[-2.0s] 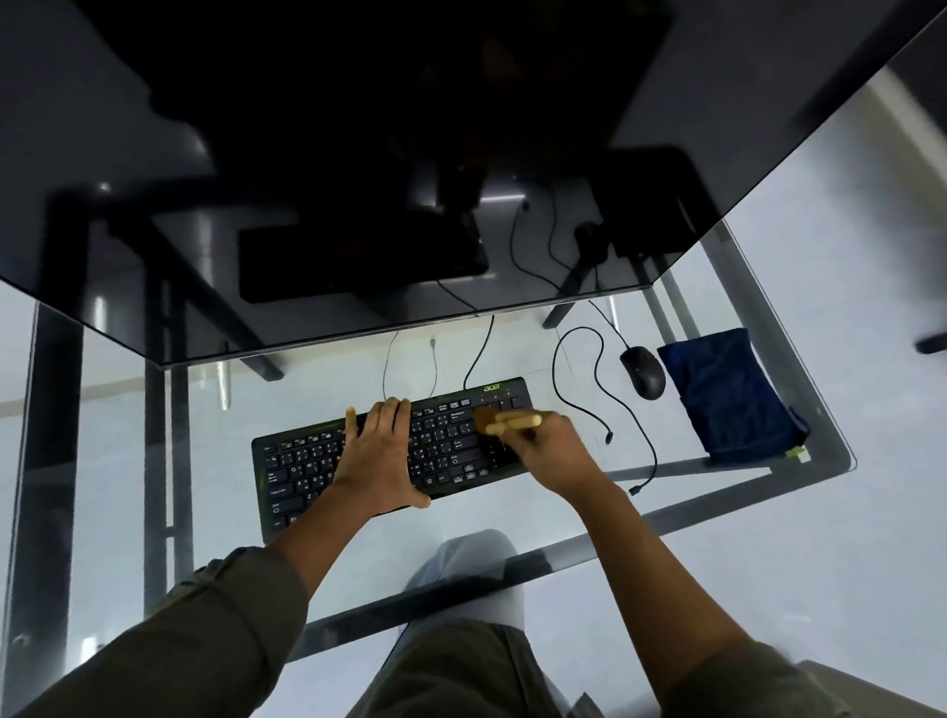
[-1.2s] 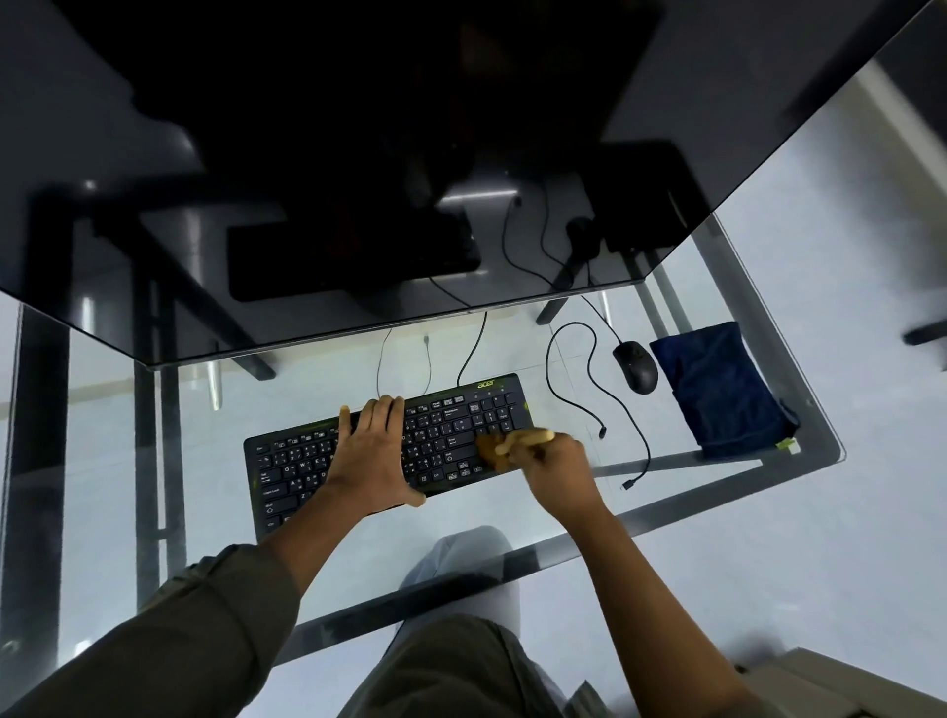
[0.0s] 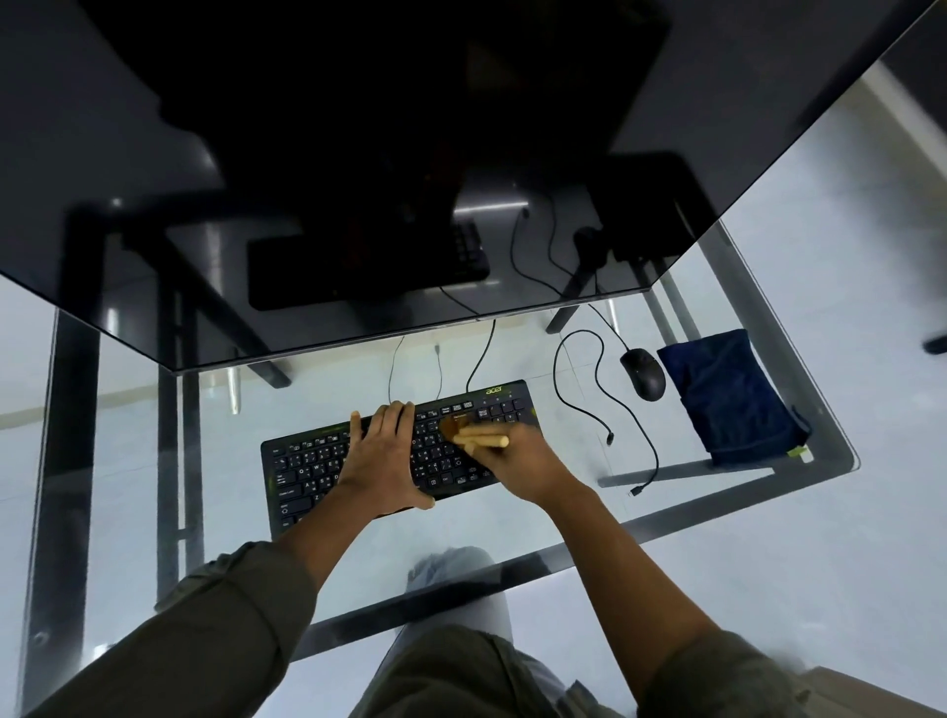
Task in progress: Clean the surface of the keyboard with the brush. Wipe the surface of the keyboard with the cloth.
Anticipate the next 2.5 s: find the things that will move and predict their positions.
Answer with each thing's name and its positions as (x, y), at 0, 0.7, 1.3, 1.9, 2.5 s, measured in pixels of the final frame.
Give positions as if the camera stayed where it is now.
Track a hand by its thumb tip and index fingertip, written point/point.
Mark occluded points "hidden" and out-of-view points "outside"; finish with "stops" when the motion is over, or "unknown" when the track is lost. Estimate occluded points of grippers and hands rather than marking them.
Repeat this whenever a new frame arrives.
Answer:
small wooden-handled brush: (473, 434) (499, 427) (633, 398) (694, 448) (711, 469)
left hand: (437, 504)/(410, 405) (435, 504)/(407, 403) (542, 413)/(515, 357) (725, 386)/(699, 377) (722, 393)/(689, 383)
right hand: (475, 439)/(468, 430) (485, 436)/(478, 444) (633, 396)/(634, 406) (706, 427)/(704, 426) (771, 397)/(782, 367)

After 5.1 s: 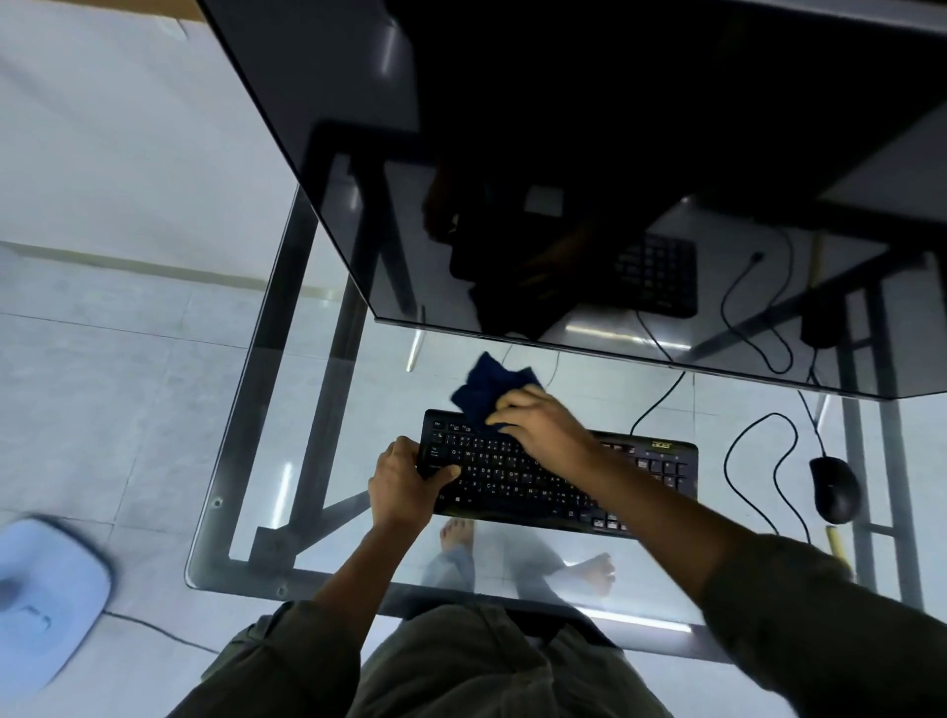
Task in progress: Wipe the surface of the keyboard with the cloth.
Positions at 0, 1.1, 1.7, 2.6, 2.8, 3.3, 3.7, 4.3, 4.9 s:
dark blue cloth: (493, 391) (479, 391) (698, 435) (652, 428) (701, 456) (716, 448) (715, 530) (627, 547) (657, 560)
left hand: (457, 467)/(422, 461) (459, 468)/(421, 462) (464, 467)/(443, 417) (551, 490)/(542, 422) stops
right hand: (498, 433)/(484, 421) (492, 442)/(467, 421) (707, 476)/(691, 458) (642, 463)/(632, 440) (687, 497)/(681, 477) (689, 456)/(687, 443) (694, 547)/(691, 529) (595, 538)/(601, 529) (648, 546)/(650, 537)

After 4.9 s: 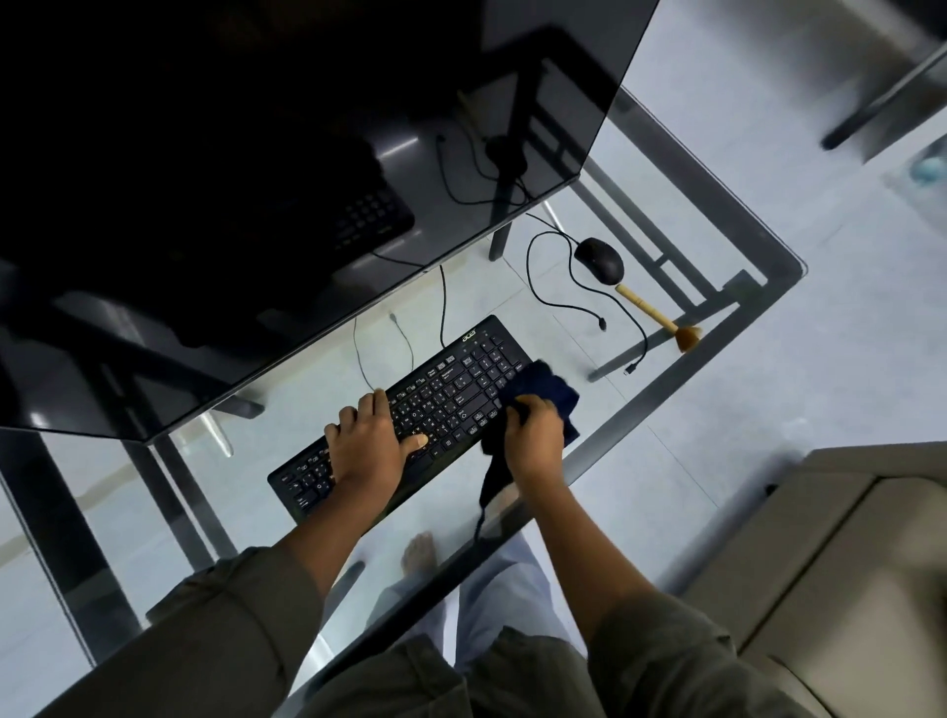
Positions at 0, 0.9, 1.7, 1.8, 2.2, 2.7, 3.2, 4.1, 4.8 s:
dark blue cloth: (530, 410) (484, 330) (500, 429) (463, 453) (459, 458) (467, 453) (463, 446) (454, 462) (394, 511)
left hand: (420, 437)/(374, 394) (420, 443)/(374, 401) (366, 462)/(341, 413) (365, 463)/(343, 413) (365, 464)/(343, 413) (366, 464)/(343, 413) (366, 457)/(343, 406) (366, 462)/(342, 411) (329, 475)/(307, 441)
right hand: (515, 407)/(515, 400) (462, 360)/(457, 354) (467, 442)/(473, 428) (434, 469)/(439, 453) (431, 484)/(431, 469) (434, 479)/(434, 463) (436, 467)/(436, 452) (424, 485)/(426, 469) (372, 526)/(378, 509)

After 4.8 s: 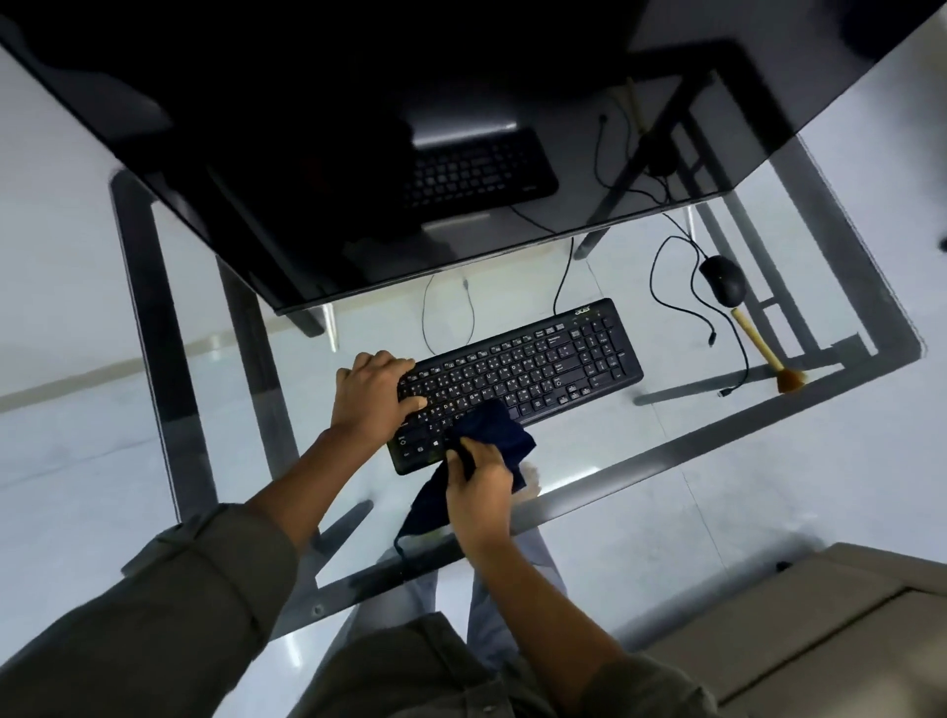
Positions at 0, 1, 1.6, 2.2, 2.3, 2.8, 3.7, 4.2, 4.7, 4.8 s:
black keyboard: (507, 383) (509, 380) (514, 378) (516, 377) (518, 377) (516, 377) (518, 369) (517, 374) (528, 394) (527, 394)
dark blue cloth: (476, 449) (460, 472) (391, 496) (370, 499) (371, 499) (355, 471) (356, 446) (327, 367) (365, 461) (361, 461)
left hand: (423, 397)/(410, 360) (499, 430)/(482, 453) (445, 452)/(432, 467) (410, 468)/(400, 478) (430, 462)/(419, 470) (413, 477)/(397, 469) (396, 465)/(387, 453) (368, 363)/(362, 354) (423, 475)/(411, 464) (415, 466)/(405, 455)
right hand: (455, 455)/(460, 442) (550, 419)/(503, 332) (548, 420)/(502, 334) (550, 421)/(504, 332) (550, 421)/(504, 332) (549, 422)/(502, 332) (544, 418)/(504, 326) (546, 418)/(505, 327) (568, 429)/(509, 346) (568, 429)/(509, 346)

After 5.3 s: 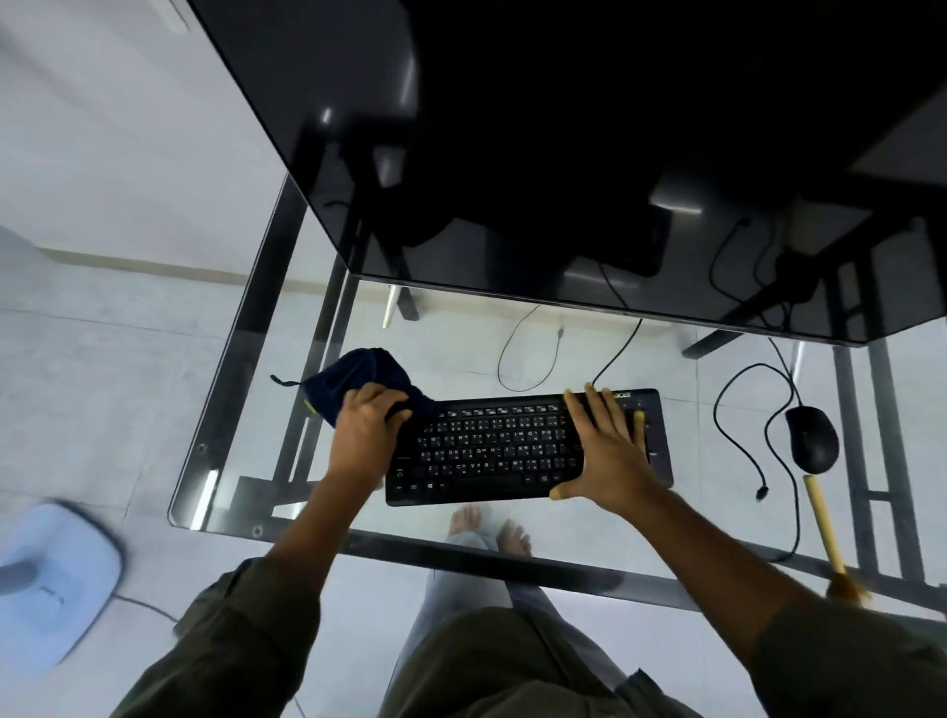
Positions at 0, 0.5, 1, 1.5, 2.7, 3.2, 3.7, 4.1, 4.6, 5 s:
dark blue cloth: (360, 388) (492, 376) (474, 366) (619, 397) (530, 439) (443, 424) (621, 443) (599, 458) (444, 430) (650, 422)
left hand: (398, 416)/(396, 399) (549, 397)/(550, 382) (483, 397)/(483, 385) (598, 389)/(613, 379) (387, 443)/(390, 432) stops
right hand: (557, 491)/(589, 391) (609, 490)/(666, 430) (613, 490)/(671, 432) (663, 452)/(673, 431) (572, 463)/(558, 433) (453, 488)/(434, 440) (618, 509)/(606, 451) (613, 531)/(600, 479) (452, 493)/(418, 460) (633, 473)/(629, 428)

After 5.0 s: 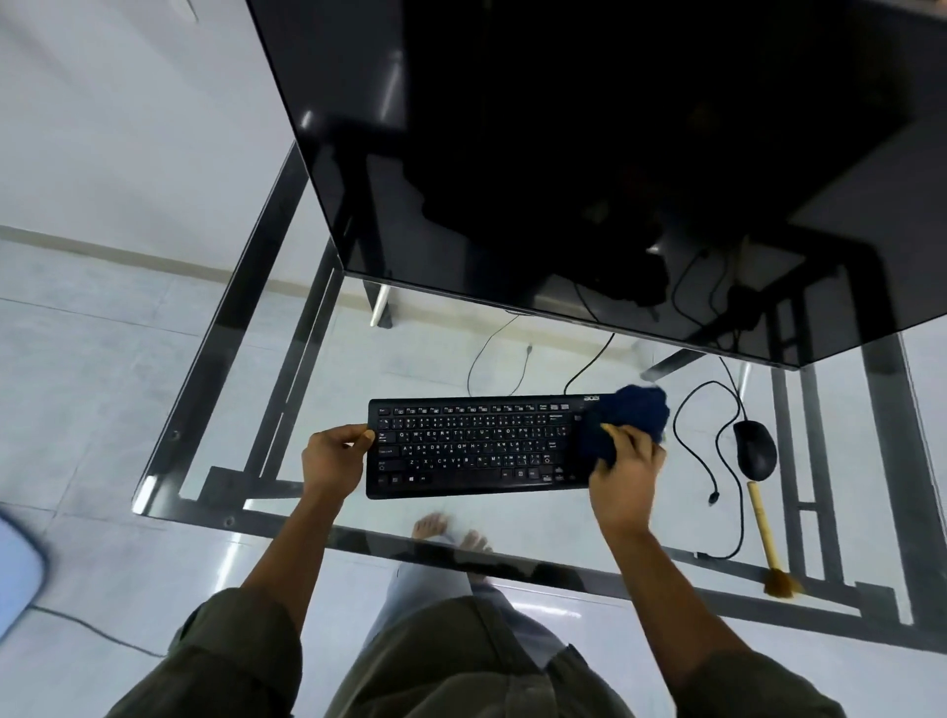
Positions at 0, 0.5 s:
black keyboard: (500, 444) (501, 419)
dark blue cloth: (618, 426) (489, 402)
left hand: (367, 432)/(369, 429) (391, 363)/(388, 360)
right hand: (602, 473)/(599, 431) (486, 404)/(478, 388)

